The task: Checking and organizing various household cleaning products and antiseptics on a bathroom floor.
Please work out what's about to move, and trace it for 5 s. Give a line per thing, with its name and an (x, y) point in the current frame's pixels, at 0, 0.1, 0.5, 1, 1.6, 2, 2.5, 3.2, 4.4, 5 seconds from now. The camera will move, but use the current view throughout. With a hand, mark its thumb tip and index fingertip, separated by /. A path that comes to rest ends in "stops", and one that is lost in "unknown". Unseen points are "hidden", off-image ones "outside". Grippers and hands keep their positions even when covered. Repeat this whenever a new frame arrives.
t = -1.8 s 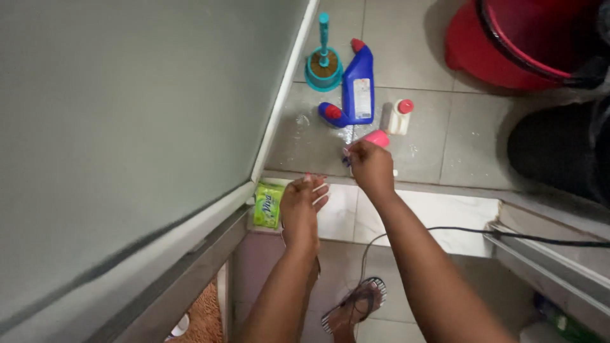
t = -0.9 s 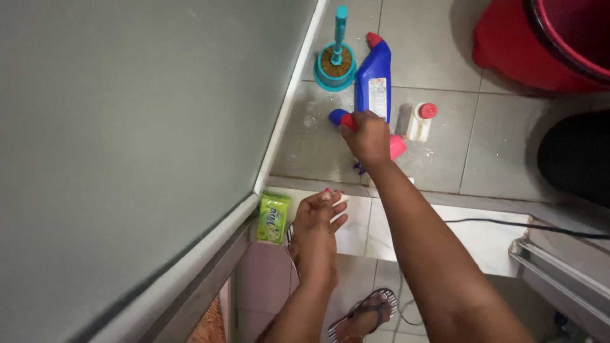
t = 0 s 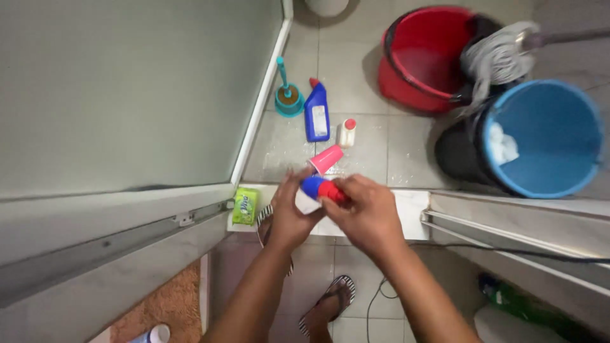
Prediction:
blue toilet cleaner bottle: (315, 189) (322, 214) outside hidden hidden hidden hidden hidden hidden outside
red bottle cap: (331, 191) (340, 222) (396, 341) hidden hidden hidden hidden hidden hidden hidden
left hand: (328, 205)/(305, 169) (336, 228)/(318, 194) outside/(360, 306) unknown
right hand: (323, 200)/(333, 186) (333, 233)/(342, 212) outside unknown

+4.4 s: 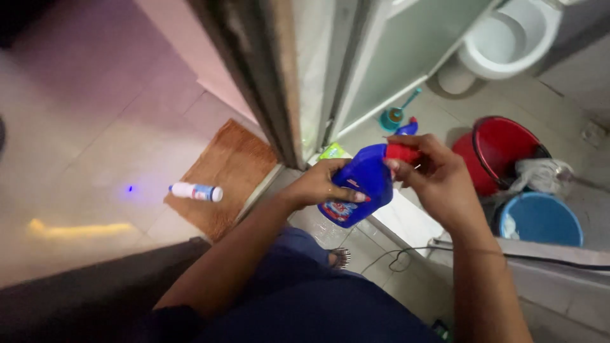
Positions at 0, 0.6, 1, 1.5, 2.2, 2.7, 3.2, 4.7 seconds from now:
blue toilet cleaner bottle: (360, 186) (280, 182) (287, 168) (283, 163) (283, 166) (288, 169) (288, 172) (287, 156)
red bottle cap: (402, 154) (289, 155) (298, 136) (286, 129) (282, 129) (287, 134) (287, 135) (289, 124)
left hand: (361, 200)/(363, 171) (283, 199)/(281, 174) (298, 181)/(284, 160) (295, 173)/(277, 159) (296, 175)/(279, 158) (296, 177)/(279, 160) (294, 177)/(283, 163) (287, 164)/(286, 145)
right hand: (387, 162)/(390, 142) (278, 158)/(286, 135) (284, 142)/(292, 134) (271, 136)/(287, 135) (270, 137)/(279, 130) (278, 141)/(279, 133) (285, 151)/(274, 139) (283, 124)/(286, 118)

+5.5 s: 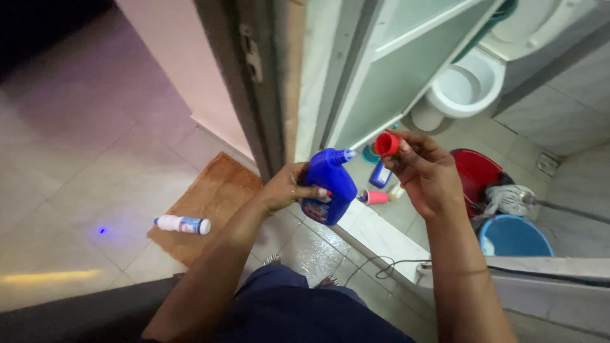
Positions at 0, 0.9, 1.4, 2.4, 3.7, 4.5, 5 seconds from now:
blue toilet cleaner bottle: (330, 187) (338, 188) (336, 188) (339, 184) (346, 189) (356, 186) (392, 169)
red bottle cap: (387, 145) (386, 162) (367, 159) (376, 161) (383, 172) (391, 172) (443, 151)
left hand: (325, 198)/(330, 176) (337, 194)/(346, 182) (332, 191)/(347, 178) (335, 189)/(350, 180) (342, 193)/(358, 184) (352, 195)/(365, 179) (391, 176)/(404, 161)
right hand: (405, 145)/(399, 134) (389, 169)/(392, 152) (363, 165)/(373, 150) (366, 163)/(390, 146) (367, 176)/(388, 162) (403, 169)/(404, 171) (424, 154)/(450, 143)

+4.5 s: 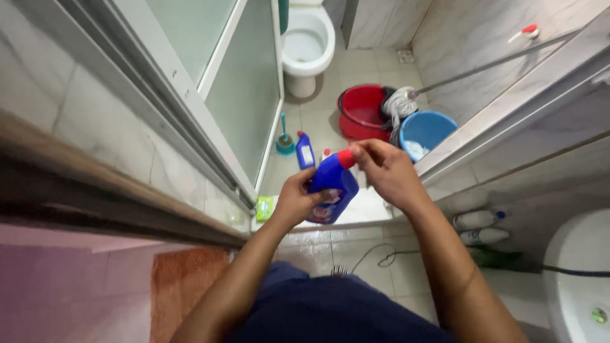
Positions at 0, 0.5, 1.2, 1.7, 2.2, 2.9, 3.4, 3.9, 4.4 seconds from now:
blue toilet cleaner bottle: (332, 189) (345, 156) (344, 150) (345, 142) (361, 173) (373, 222) (389, 247) (404, 255) (423, 263)
red bottle cap: (347, 158) (367, 116) (356, 86) (370, 91) (383, 134) (402, 204) (416, 231) (431, 236) (454, 253)
left hand: (336, 197)/(331, 176) (351, 162)/(345, 142) (350, 140)/(342, 122) (358, 146)/(341, 122) (372, 179)/(361, 149) (375, 231)/(375, 202) (392, 258)/(392, 230) (406, 262)/(403, 234) (423, 274)/(421, 243)
right hand: (353, 150)/(352, 149) (359, 131)/(365, 106) (344, 92)/(356, 90) (348, 87)/(363, 102) (372, 136)/(387, 130) (384, 218)/(396, 194) (399, 238)/(412, 226) (417, 247)/(426, 231) (438, 261)/(450, 244)

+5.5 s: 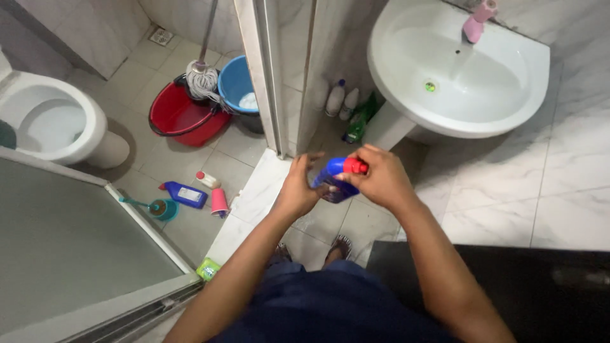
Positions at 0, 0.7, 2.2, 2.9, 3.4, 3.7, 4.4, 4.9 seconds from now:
blue toilet cleaner bottle: (336, 179) (358, 139) (336, 95) (328, 101) (322, 97) stops
red bottle cap: (356, 167) (377, 123) (343, 78) (332, 91) hidden hidden hidden hidden
left hand: (332, 191)/(321, 157) (328, 147)/(328, 154) (323, 133)/(321, 128) (312, 144)/(313, 142) (314, 137)/(313, 133) (313, 134)/(311, 130) stops
right hand: (344, 177)/(352, 161) (358, 135)/(370, 131) (339, 100)/(346, 100) (335, 100)/(341, 104) (331, 88)/(331, 95) (336, 87)/(337, 95) (333, 85)/(337, 93) (331, 82)/(338, 87)

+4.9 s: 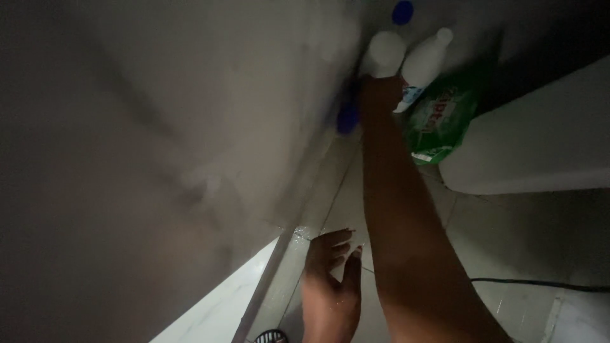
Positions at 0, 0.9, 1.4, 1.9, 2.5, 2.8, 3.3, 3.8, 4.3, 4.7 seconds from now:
blue toilet cleaner bottle: (349, 111) (335, 131) (335, 131) hidden hidden hidden hidden hidden hidden hidden
blue toilet cleaner bottle: (43, 267) (43, 267) (43, 267) (43, 267) (43, 267) (43, 267) (43, 267) (17, 273) (18, 290) (3, 342)
left hand: (356, 255)/(346, 232) outside outside outside outside outside outside outside outside outside
right hand: (361, 79)/(374, 90) outside outside outside outside outside outside outside outside outside

